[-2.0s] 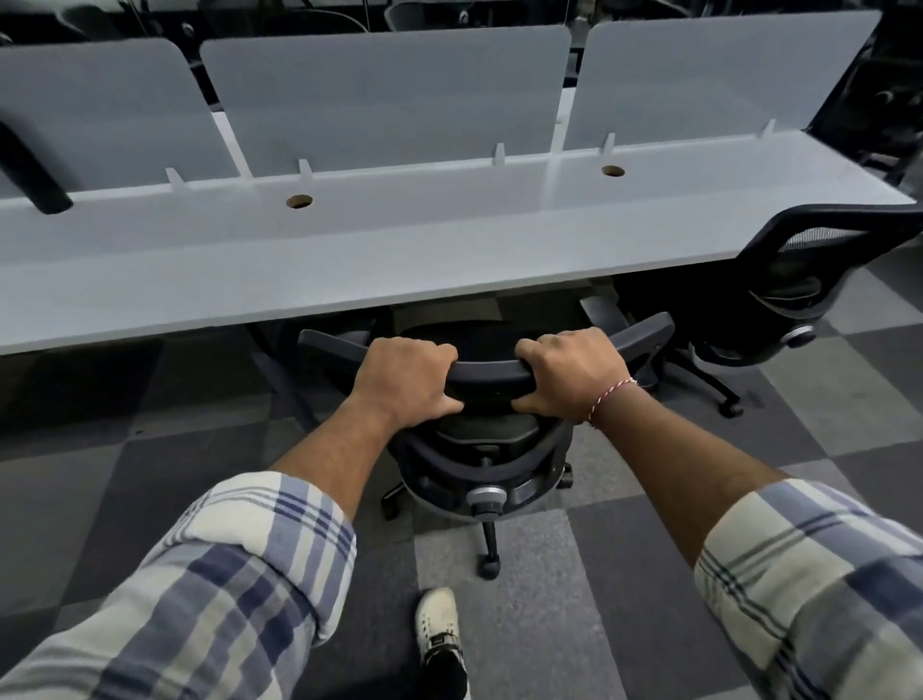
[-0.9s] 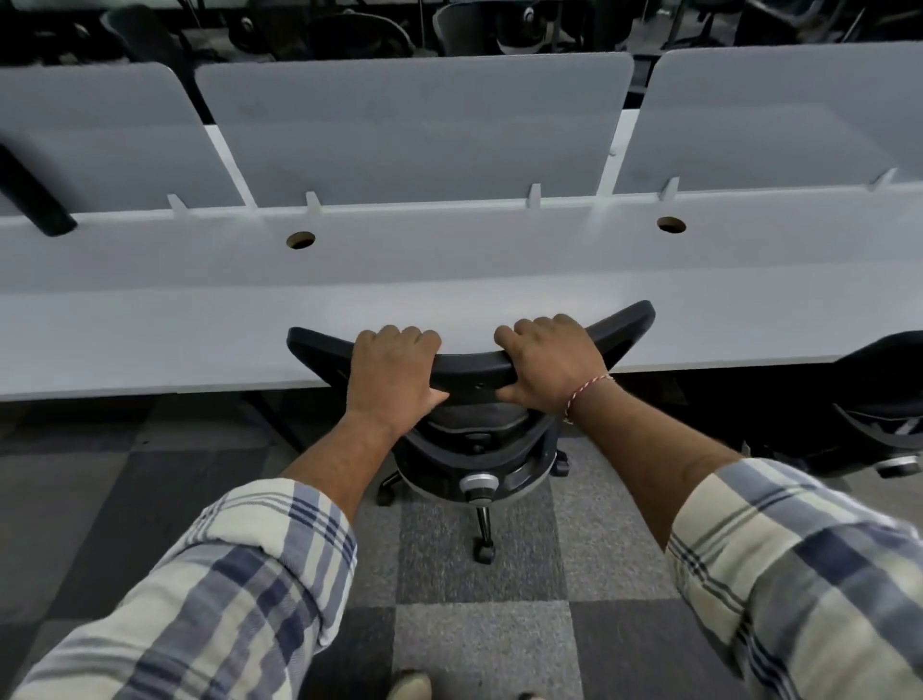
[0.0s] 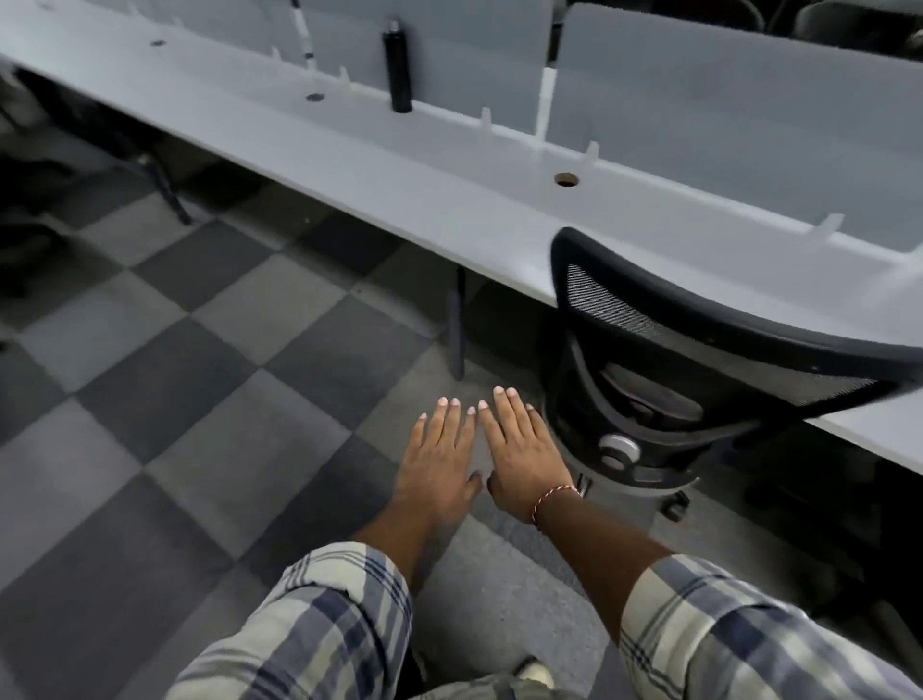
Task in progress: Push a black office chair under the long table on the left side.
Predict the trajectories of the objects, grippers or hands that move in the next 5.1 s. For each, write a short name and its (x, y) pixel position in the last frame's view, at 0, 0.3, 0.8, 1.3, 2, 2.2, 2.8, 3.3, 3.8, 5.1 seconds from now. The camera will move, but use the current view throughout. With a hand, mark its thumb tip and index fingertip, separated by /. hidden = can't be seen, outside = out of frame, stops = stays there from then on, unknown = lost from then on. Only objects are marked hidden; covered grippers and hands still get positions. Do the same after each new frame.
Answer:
left hand: (482, 466)/(469, 402) (364, 443)/(342, 383) (189, 398)/(150, 354) (75, 317)/(24, 291) outside outside outside outside outside outside
right hand: (488, 468)/(485, 398) (374, 450)/(361, 386) (194, 401)/(166, 349) (88, 325)/(44, 286) outside outside outside outside outside outside

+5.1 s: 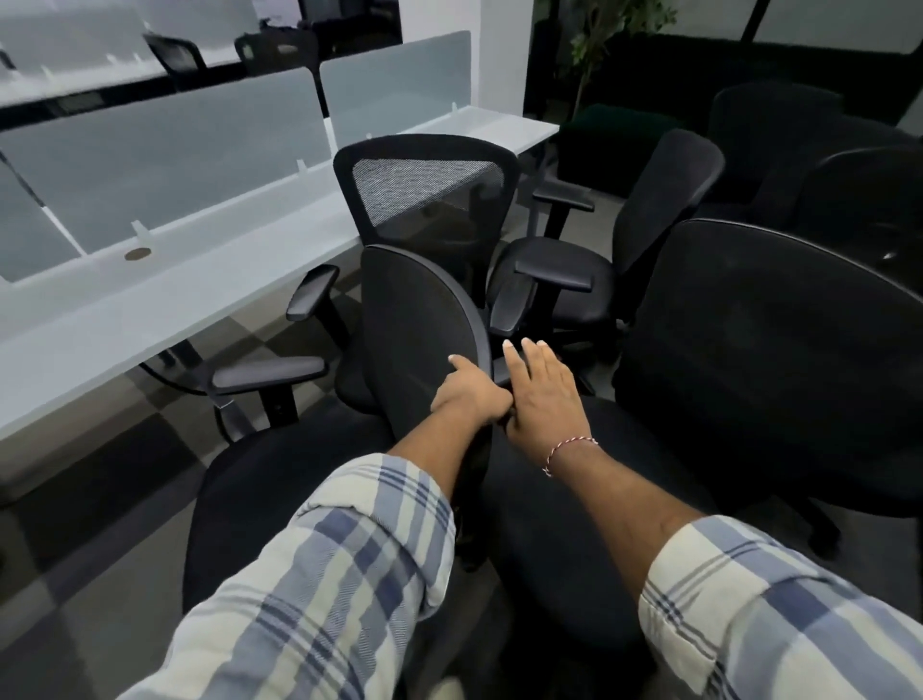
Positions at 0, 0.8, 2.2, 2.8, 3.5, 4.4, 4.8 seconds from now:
black mesh-back office chair: (378, 419) (366, 516) (275, 644) outside outside outside hidden
left hand: (497, 398)/(443, 352) (420, 571)/(406, 530) outside outside unknown
right hand: (515, 413)/(512, 345) (451, 517)/(437, 476) outside outside outside unknown

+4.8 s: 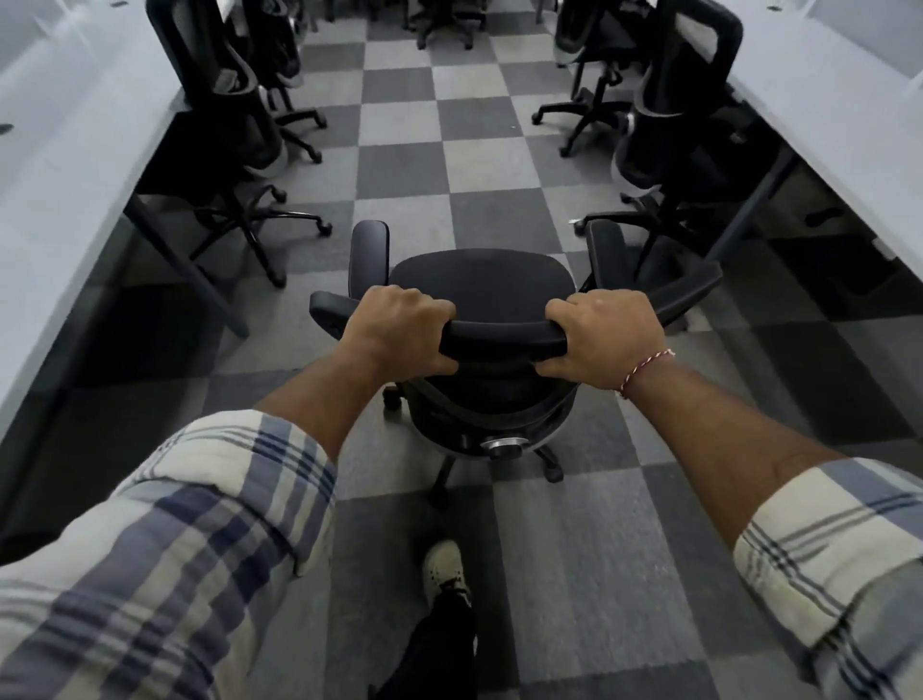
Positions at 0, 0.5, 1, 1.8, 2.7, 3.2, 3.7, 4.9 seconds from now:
black mesh-back office chair: (490, 358) (423, 246) (419, 203) (470, 246) (461, 239) (357, 254) (267, 284) (398, 248)
left hand: (453, 359)/(432, 334) (394, 229)/(375, 212) (406, 184)/(391, 175) (485, 247)/(469, 244) (476, 204)/(453, 208) (358, 218)/(338, 223) (258, 260)/(237, 264) (425, 207)/(380, 207)
right hand: (539, 369)/(568, 332) (461, 224)/(477, 196) (463, 175)/(466, 147) (530, 225)/(531, 195) (498, 179)/(480, 148) (383, 191)/(364, 161) (293, 220)/(271, 193) (426, 183)/(398, 163)

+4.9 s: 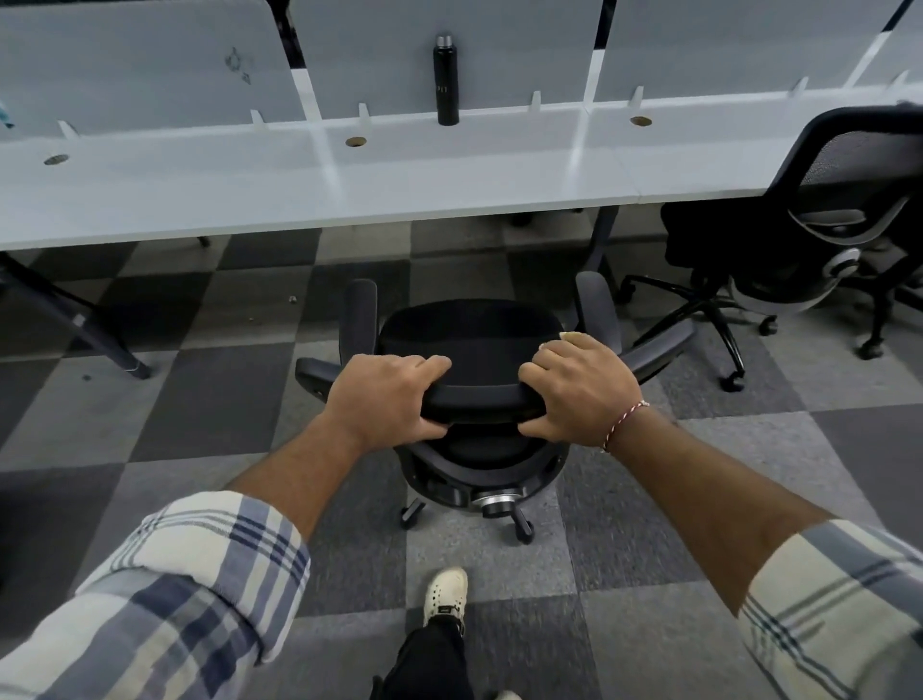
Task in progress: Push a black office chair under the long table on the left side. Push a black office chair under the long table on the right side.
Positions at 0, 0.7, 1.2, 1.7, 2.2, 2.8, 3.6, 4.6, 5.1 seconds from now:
black mesh-back office chair: (480, 419) (480, 288) (511, 234) (514, 236) (515, 241) (515, 241) (515, 241) hidden hidden
left hand: (445, 421)/(437, 369) (460, 253)/(447, 235) (497, 193)/(485, 180) (491, 199)/(477, 179) (486, 254)/(470, 197) (369, 337)/(338, 296) (177, 339)/(123, 320) outside outside
right hand: (522, 427)/(539, 385) (517, 263)/(531, 236) (546, 202)/(556, 176) (539, 206)/(546, 174) (489, 258)/(488, 197) (376, 338)/(352, 286) (202, 333)/(144, 309) outside outside

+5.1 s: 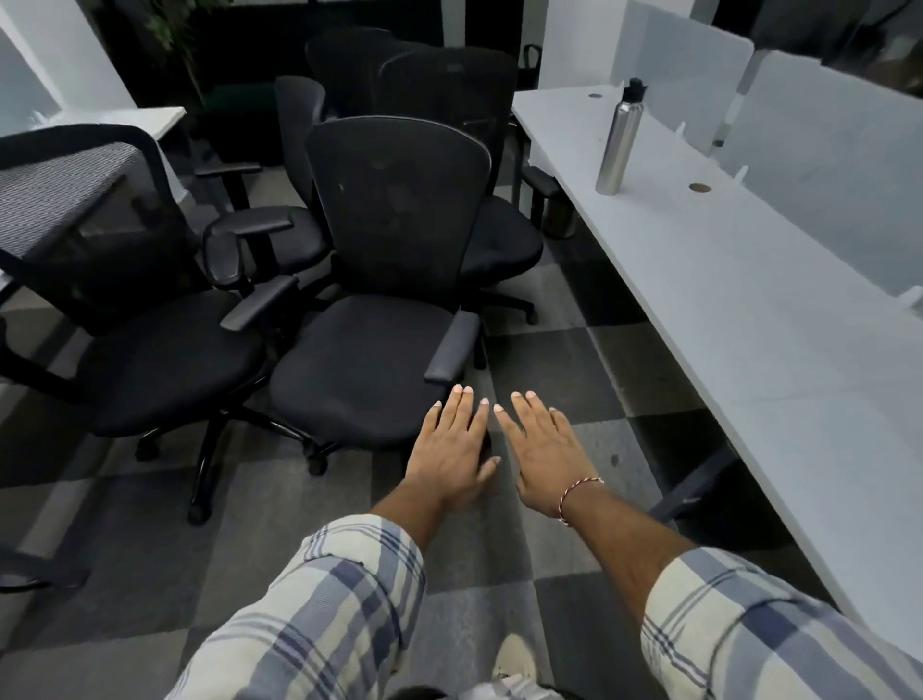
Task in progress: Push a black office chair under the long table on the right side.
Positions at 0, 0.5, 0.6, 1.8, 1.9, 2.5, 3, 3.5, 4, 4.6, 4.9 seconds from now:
black mesh-back office chair: (382, 310) (382, 310) (382, 310) (370, 282) (377, 281) (430, 319) (421, 346) (398, 369) (371, 410) (314, 465) (297, 495)
left hand: (498, 451)/(483, 392) (477, 315)/(461, 277) (471, 293)/(456, 257) (478, 138)/(459, 152) (488, 141)/(473, 153) (517, 229)/(504, 232) (503, 251)/(484, 249) (450, 300)/(434, 301) (434, 356)/(422, 353) (354, 470)/(340, 475) (346, 510)/(332, 525)
right hand: (517, 460)/(502, 398) (490, 316)/(476, 269) (483, 298)/(470, 254) (504, 169)/(498, 138) (509, 172)/(501, 140) (524, 204)/(493, 178) (508, 245)/(491, 223) (462, 298)/(458, 274) (447, 348)/(445, 318) (377, 461)/(371, 427) (360, 498)/(352, 474)

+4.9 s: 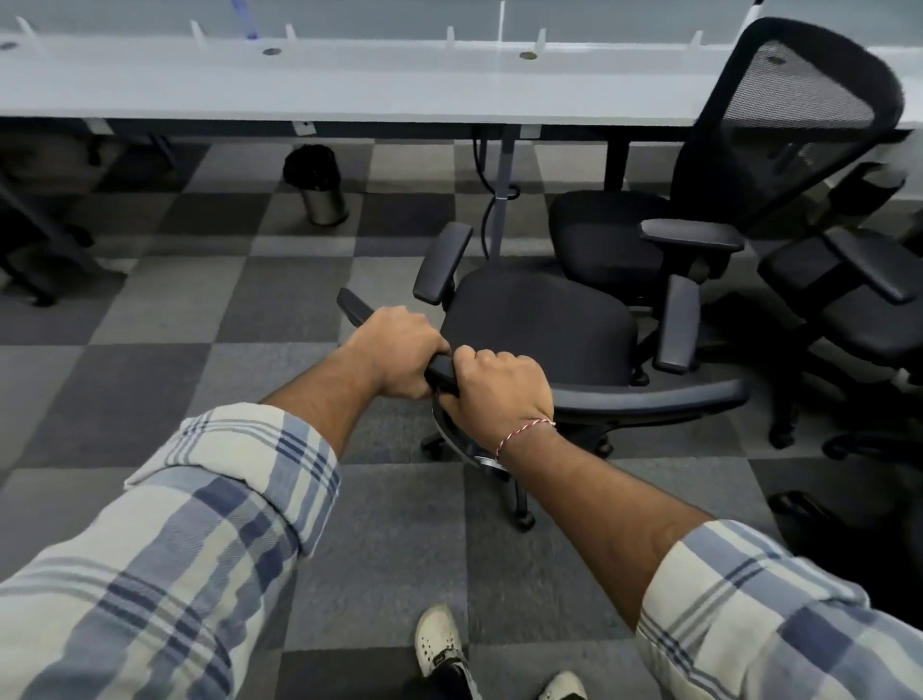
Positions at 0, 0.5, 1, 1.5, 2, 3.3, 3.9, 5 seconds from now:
black mesh-back office chair: (531, 382) (554, 402) (644, 434) (623, 444) (437, 438) (56, 303) outside outside
left hand: (439, 377)/(429, 368) (463, 415)/(448, 409) (578, 441)/(561, 415) (487, 465)/(479, 443) (329, 476)/(301, 461) (11, 330)/outside outside outside
right hand: (452, 390)/(471, 379) (472, 421)/(493, 404) (655, 453)/(682, 414) (584, 467)/(603, 441) (398, 472)/(413, 440) (103, 315)/(119, 275) outside outside

